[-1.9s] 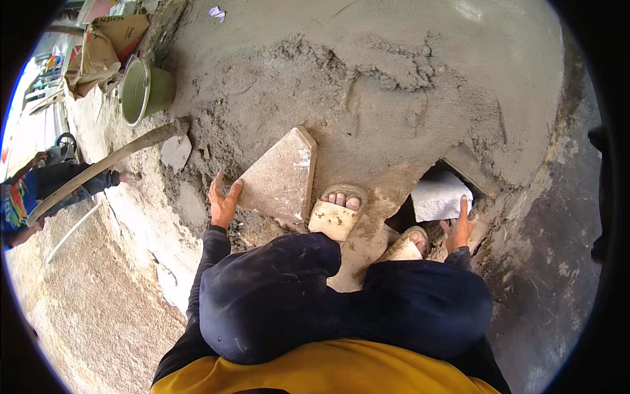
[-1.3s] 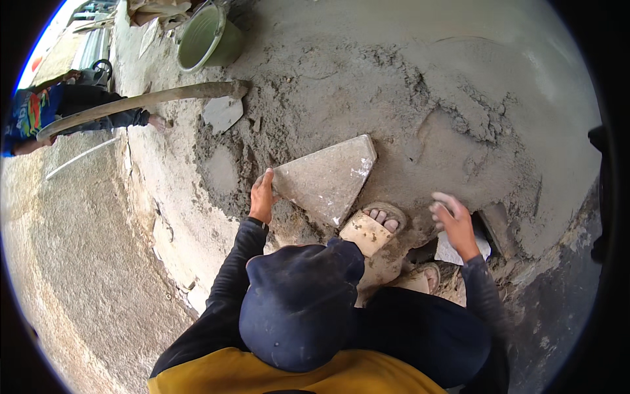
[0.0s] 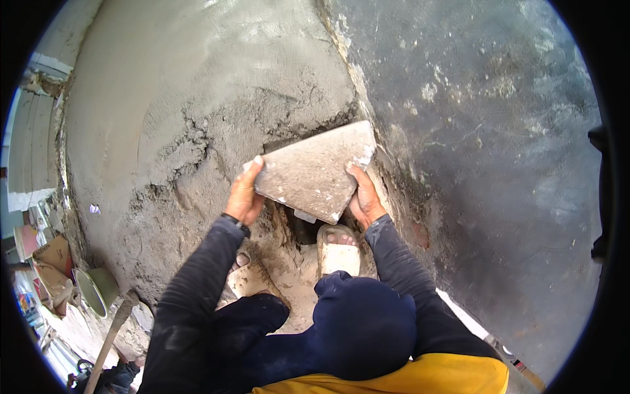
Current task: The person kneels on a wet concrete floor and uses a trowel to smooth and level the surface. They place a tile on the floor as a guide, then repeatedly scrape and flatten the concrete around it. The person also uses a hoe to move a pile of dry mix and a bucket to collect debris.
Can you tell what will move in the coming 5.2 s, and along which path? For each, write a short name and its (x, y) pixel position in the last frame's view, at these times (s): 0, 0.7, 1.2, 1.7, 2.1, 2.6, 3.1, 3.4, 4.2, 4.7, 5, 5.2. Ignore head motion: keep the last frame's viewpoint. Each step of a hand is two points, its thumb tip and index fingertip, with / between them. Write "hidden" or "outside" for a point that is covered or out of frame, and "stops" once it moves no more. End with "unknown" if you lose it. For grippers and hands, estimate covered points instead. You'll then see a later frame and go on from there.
triangular stone tile slab: (317, 171) (324, 163) (321, 159) stops
rectangular steel trowel: hidden hidden (382, 265) (382, 265) (382, 265) (391, 293) (389, 224) (240, 154) (178, 196) (221, 144) (264, 78) (296, 33)
left hand: (259, 160)/(267, 163) (272, 165)/(281, 162) (266, 163)/(277, 156) (267, 165)/(279, 162) (277, 178)/(270, 183) (203, 172)/(197, 165) (183, 253)/(182, 246) (242, 274)/(235, 261) (264, 274)/(244, 251) (262, 275)/(240, 250) stops
right hand: (348, 165)/(339, 161) (360, 160)/(351, 155) (361, 157)/(350, 152) (361, 152)/(349, 152) (387, 239)/(387, 230) (386, 318)/(405, 313) (413, 259)/(419, 255) (259, 162)/(263, 160) (166, 194)/(186, 188) (229, 132)/(232, 144) (281, 64)/(284, 85) (300, 40)/(317, 42)

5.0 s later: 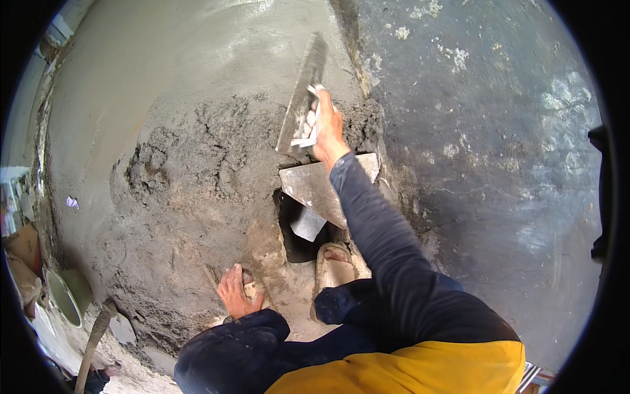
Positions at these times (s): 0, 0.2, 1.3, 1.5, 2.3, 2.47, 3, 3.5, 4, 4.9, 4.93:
rectangular steel trowel: (303, 100) (337, 63) (376, 82) (367, 83) (351, 87) (347, 86) (357, 100) (351, 107) (349, 105) (330, 113) (321, 116)
left hand: (261, 292)/(239, 266) (260, 293)/(237, 267) (322, 212)/(343, 191) (324, 210)/(344, 189) (321, 214)/(344, 192) stops
right hand: (319, 90)/(316, 111) (338, 70)/(348, 74) (369, 98)/(366, 102) (360, 97)/(359, 101) (348, 85)/(350, 95) (350, 88)/(354, 97) (360, 97)/(365, 108) (348, 103)/(353, 115) (350, 100)/(354, 113) (330, 109)/(332, 120) (322, 109)/(324, 121)

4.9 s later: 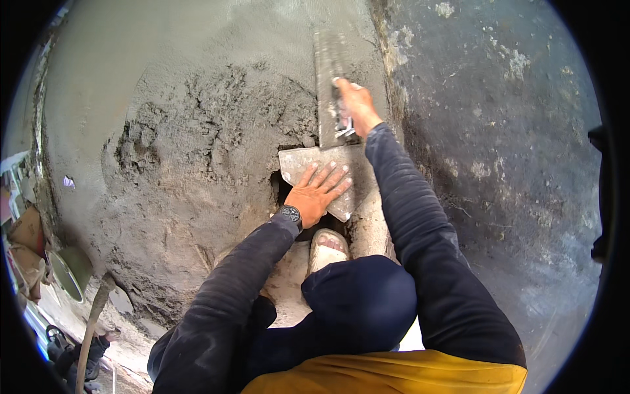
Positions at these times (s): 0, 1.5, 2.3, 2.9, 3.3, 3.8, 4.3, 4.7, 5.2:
rectangular steel trowel: (334, 89) (335, 63) (342, 51) (271, 61) (297, 122) (305, 76) (279, 78) (285, 127) (290, 113)
right hand: (335, 81)/(337, 94) (333, 57)/(334, 68) (341, 57)/(349, 68) (275, 77)/(287, 81) (305, 124)/(318, 110) (317, 89)/(333, 84) (287, 83)/(305, 80) (294, 125)/(314, 110) (302, 114)/(314, 100)

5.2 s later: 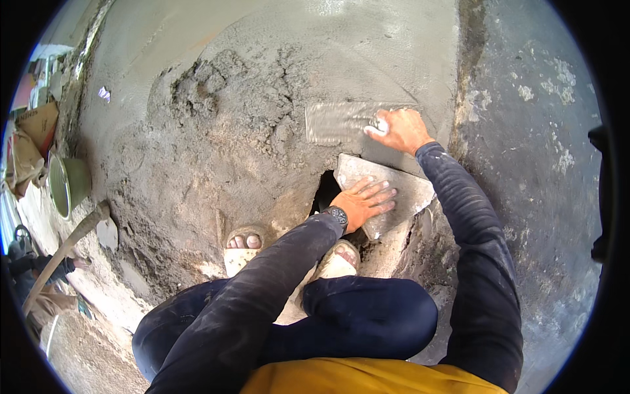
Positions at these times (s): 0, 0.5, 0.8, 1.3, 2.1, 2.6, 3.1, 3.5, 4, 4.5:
rectangular steel trowel: (360, 124) (412, 96) (394, 90) (432, 124) (425, 116) (392, 109) (435, 120) (418, 104) (359, 79) (310, 107)
left hand: (364, 214)/(394, 205) (358, 215)/(391, 203) (353, 217)/(386, 204) (355, 216)/(386, 204) (356, 215)/(388, 204) (356, 214)/(387, 203) (353, 216)/(385, 204) (355, 215)/(385, 204) (358, 215)/(393, 201) (242, 273)/(247, 241)
right hand: (372, 131)/(385, 122) (412, 109)/(424, 115) (396, 108)/(412, 109) (433, 119)/(432, 132) (434, 114)/(431, 127) (401, 105)/(399, 117) (425, 118)/(423, 129) (423, 100)/(418, 109) (360, 81)/(372, 92) (302, 112)/(321, 96)

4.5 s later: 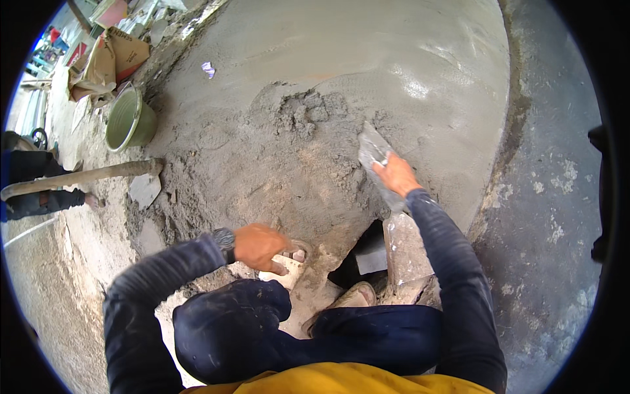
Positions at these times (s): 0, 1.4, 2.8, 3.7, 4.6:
rectangular steel trowel: (381, 164) (467, 198) (450, 183) (465, 203) (468, 198)
left hand: (285, 275)/(297, 250) (278, 231)/(273, 237) (273, 247)/(263, 265) (272, 252)/(261, 271) (271, 246)/(261, 267)
right hand: (376, 166)/(391, 159) (471, 195)/(467, 206) (456, 182)/(452, 193) (463, 200)/(467, 211) (472, 195)/(466, 207)

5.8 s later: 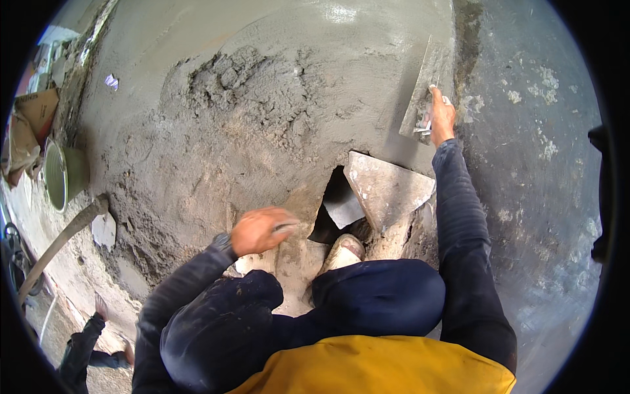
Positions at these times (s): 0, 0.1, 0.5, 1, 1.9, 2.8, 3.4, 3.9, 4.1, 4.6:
rectangular steel trowel: (424, 92) (419, 90) (407, 73) (403, 81) (399, 135) (383, 121) (376, 142) (388, 110) (422, 93) (354, 92)
left hand: (291, 232)/(295, 218) (326, 233)/(334, 210) (346, 219)/(367, 187) (309, 235)/(328, 205) (268, 226)/(271, 197) (242, 229)/(239, 202) (321, 241)/(331, 214) (363, 195)/(353, 192) (362, 196)/(353, 192) (360, 196)/(352, 198)
right hand: (431, 87)/(429, 101) (430, 89)/(427, 103) (413, 90)/(426, 86) (399, 99)/(412, 94) (400, 153)/(410, 151) (395, 131)/(404, 137) (395, 136)/(399, 137) (400, 118)/(409, 119) (425, 92)/(431, 103) (366, 88)/(371, 94)

